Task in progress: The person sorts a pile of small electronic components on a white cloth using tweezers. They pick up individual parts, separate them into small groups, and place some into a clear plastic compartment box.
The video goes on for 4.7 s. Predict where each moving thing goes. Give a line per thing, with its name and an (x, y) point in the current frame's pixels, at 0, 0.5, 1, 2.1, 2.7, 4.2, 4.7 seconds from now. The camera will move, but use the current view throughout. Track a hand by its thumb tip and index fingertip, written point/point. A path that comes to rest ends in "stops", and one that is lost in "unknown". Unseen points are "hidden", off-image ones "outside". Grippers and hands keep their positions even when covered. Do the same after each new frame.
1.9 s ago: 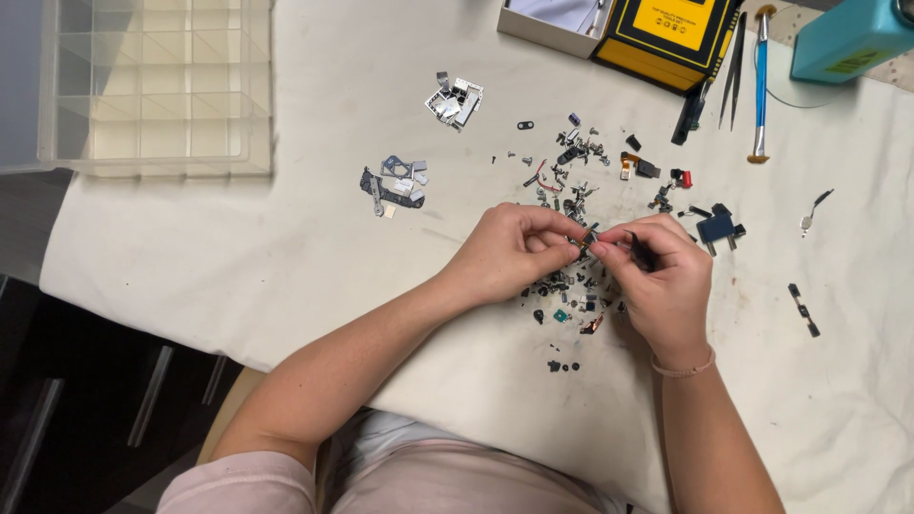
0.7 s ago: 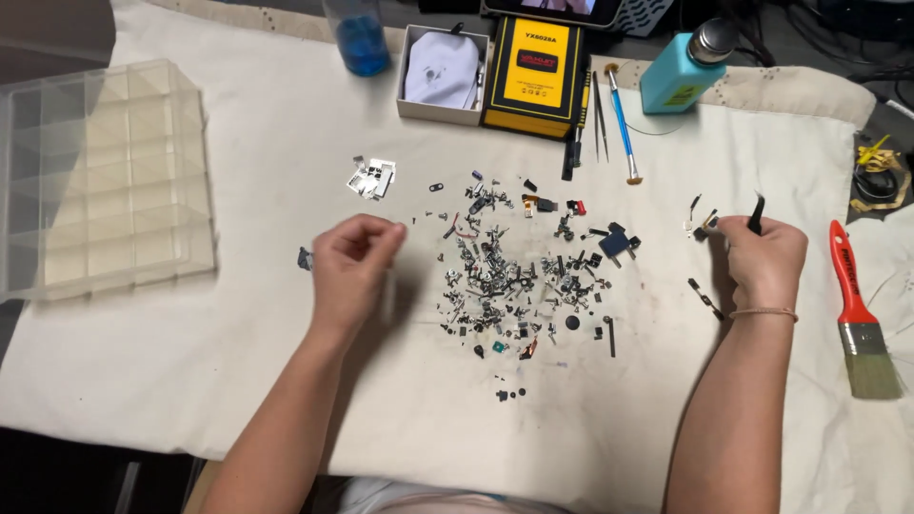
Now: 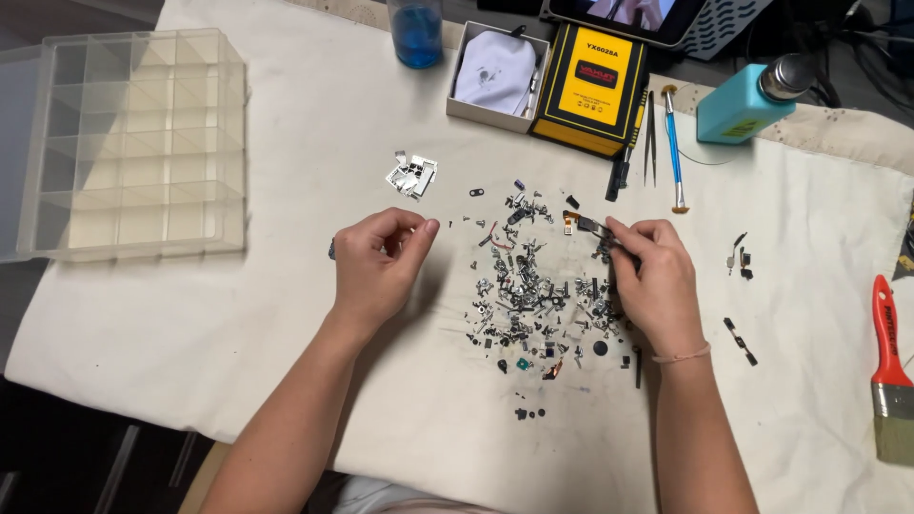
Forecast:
black curved tweezers: (606, 236) (608, 237) (608, 220) (678, 241) (597, 239) (797, 293) (784, 270)
square camera module: (587, 224) (590, 221) (590, 207) (758, 259) stops
orange flex cable part: (570, 221) (570, 221) (570, 221) (570, 221) (573, 220) (779, 267) (777, 268)
left hand: (430, 221)/(428, 235) (436, 227)/(436, 243) (440, 229)/(438, 244) (458, 250)/(452, 260) (456, 248)/(453, 257) (458, 249)/(450, 262) (456, 245)/(446, 257)
right hand: (619, 253)/(610, 222) (622, 252)/(609, 220) (624, 233)/(609, 213) (689, 252)/(669, 228) (605, 247)/(593, 235) (811, 307)/(799, 296) (793, 278)/(785, 256)

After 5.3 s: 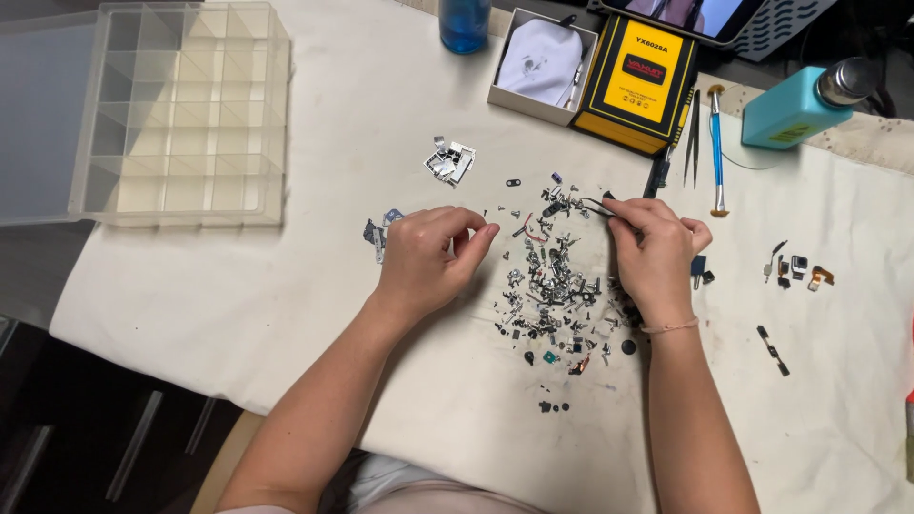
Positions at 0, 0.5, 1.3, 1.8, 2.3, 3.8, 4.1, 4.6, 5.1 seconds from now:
black curved tweezers: (607, 211) (599, 209) (601, 234) (486, 172) (577, 201) (560, 153) (575, 162) (540, 190) (556, 176)
black two-hole oval bracket: (513, 183) (513, 183) (513, 183) (513, 183) (513, 183) (513, 183) (513, 183) (513, 183) (526, 166)
left hand: (488, 224)/(484, 233) (490, 226)/(485, 235) (465, 212)/(457, 222) (349, 148)/(354, 166) (390, 163)/(387, 178) (414, 176)/(411, 186) (411, 174)/(409, 188) stops
right hand: (614, 219)/(603, 204) (612, 217)/(599, 206) (603, 237)/(595, 220) (492, 174)/(479, 161) (582, 207)/(576, 186) (570, 160)/(559, 148) (576, 166)/(567, 146) (549, 194)/(535, 180) (563, 179)/(552, 168)

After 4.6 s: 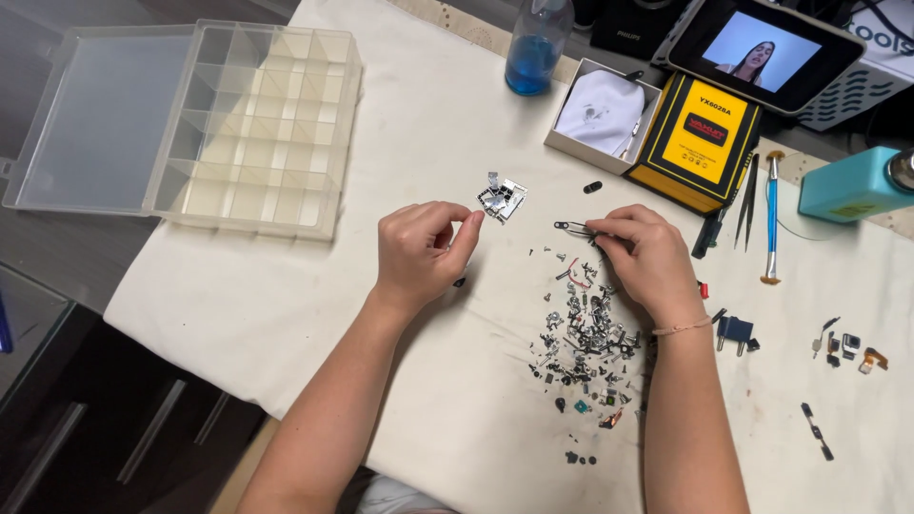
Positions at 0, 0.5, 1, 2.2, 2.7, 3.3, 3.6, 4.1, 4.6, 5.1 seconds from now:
black curved tweezers: (593, 234) (610, 222) (629, 212) (694, 236) (681, 249) (634, 245) (637, 246) (637, 246) (634, 241) (633, 236)
black two-hole oval bracket: (561, 224) (580, 209) (602, 197) stops
small purple component: (605, 227) (605, 227) (605, 227) (672, 221) stops
right hand: (601, 239)/(589, 224) (617, 226)/(607, 214) (639, 220)/(632, 202) (709, 242)/(699, 233) (680, 259)/(674, 244) (642, 251)/(633, 237) (643, 253)/(634, 235) (639, 252)/(630, 236) (642, 247)/(631, 234) (638, 245)/(629, 229)

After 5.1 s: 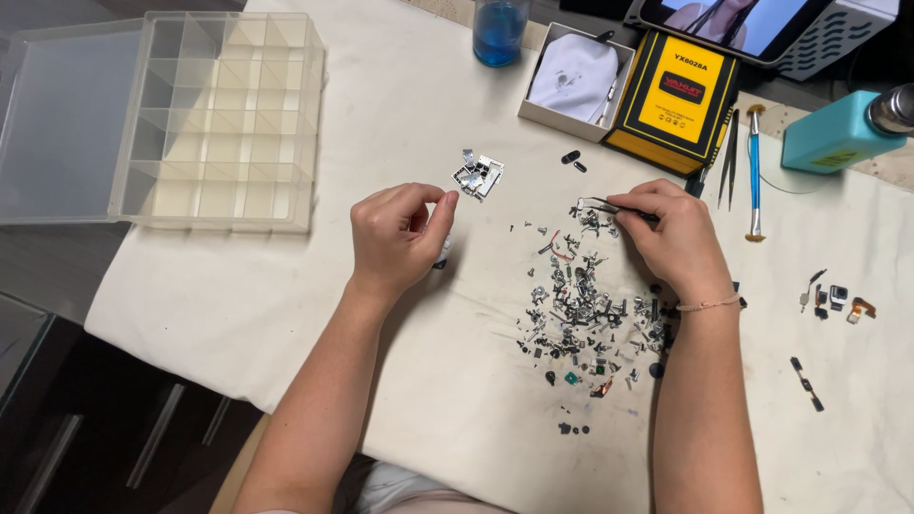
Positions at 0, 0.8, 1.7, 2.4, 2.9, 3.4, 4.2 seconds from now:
black curved tweezers: (614, 206) (601, 214) (610, 208) (726, 188) (677, 204) (670, 204) (679, 198)
small silver bracket: hidden (586, 208) (597, 196) (571, 173) stops
right hand: (620, 214)/(610, 198) (605, 227)/(608, 213) (617, 223)/(621, 210) (734, 199)/(732, 184) (685, 214)/(677, 201) (681, 215)/(672, 198) (692, 207)/(687, 192)

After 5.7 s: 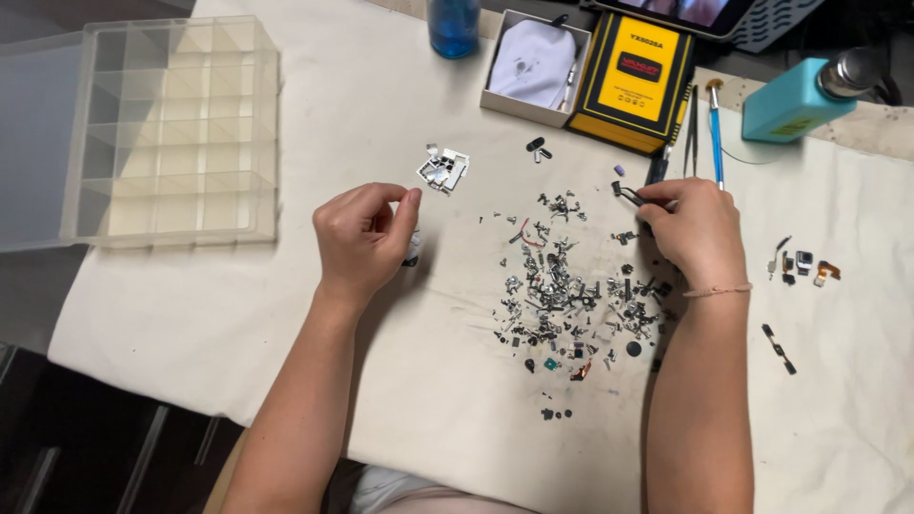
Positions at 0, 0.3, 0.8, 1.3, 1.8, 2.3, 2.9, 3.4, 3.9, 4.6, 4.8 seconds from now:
black curved tweezers: (640, 200) (636, 202) (704, 208) (728, 246) (730, 267) (702, 252) (603, 279) (591, 265) (580, 251) (547, 248) (547, 244)
small black rectangular chip: (615, 188) (611, 189) (686, 194) (711, 231) stops
dark blue two-pin plug: (692, 266) (692, 266) (692, 266) (692, 266) (692, 266) (681, 270) (560, 280) (232, 162) (232, 180) (233, 202) (233, 202)
left hand: (409, 190)/(404, 214) (403, 188)/(408, 205) (403, 192)/(399, 214) (403, 196)/(398, 219) (405, 196)/(400, 219) (452, 216)/(445, 228) (533, 289)/(540, 274) (255, 172)/(242, 181) (318, 178)/(285, 185) (421, 209)/(426, 209) (428, 211)/(432, 212)
right hand: (646, 208)/(638, 198) (646, 213)/(643, 194) (717, 219)/(710, 208) (744, 257)/(731, 247) (746, 279)/(730, 270) (660, 274)/(701, 282) (559, 269)/(574, 258) (534, 228)/(538, 201) (579, 264)/(567, 241) (555, 255)/(550, 243) (557, 252)/(552, 244)

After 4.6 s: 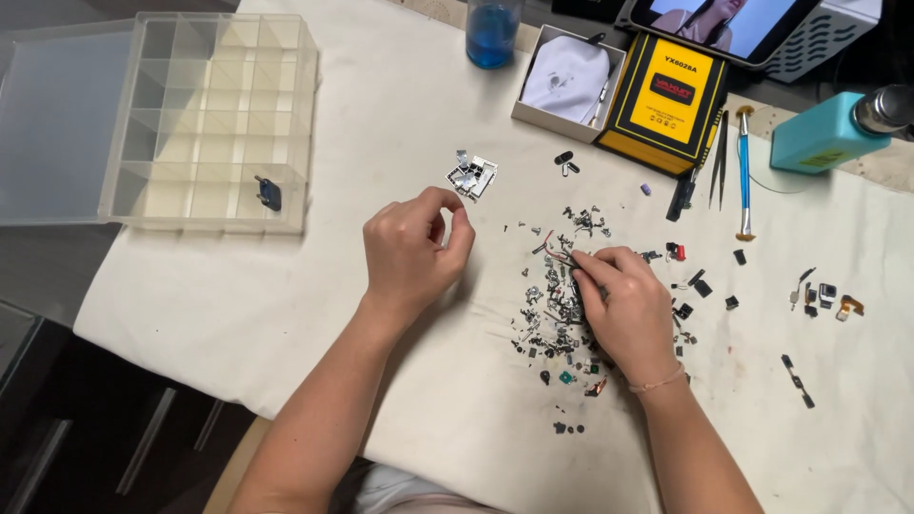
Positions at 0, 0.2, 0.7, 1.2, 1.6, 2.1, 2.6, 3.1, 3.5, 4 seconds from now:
black curved tweezers: (571, 263) (571, 259) (576, 260) (590, 260) (661, 269) (849, 325) (830, 392) (856, 411) (708, 313) (697, 303)
short red and black wire: (550, 246) (550, 247) (553, 242) (571, 239) (668, 237) (858, 299) (818, 365) (803, 381) stops
right hand: (580, 270)/(575, 258) (581, 267)/(576, 259) (589, 261)/(580, 255) (595, 262)/(588, 252) (667, 278)/(666, 260) (846, 335)/(858, 327) (832, 404)/(831, 390) (852, 428)/(854, 403) (700, 318)/(709, 299) (697, 306)/(695, 293)

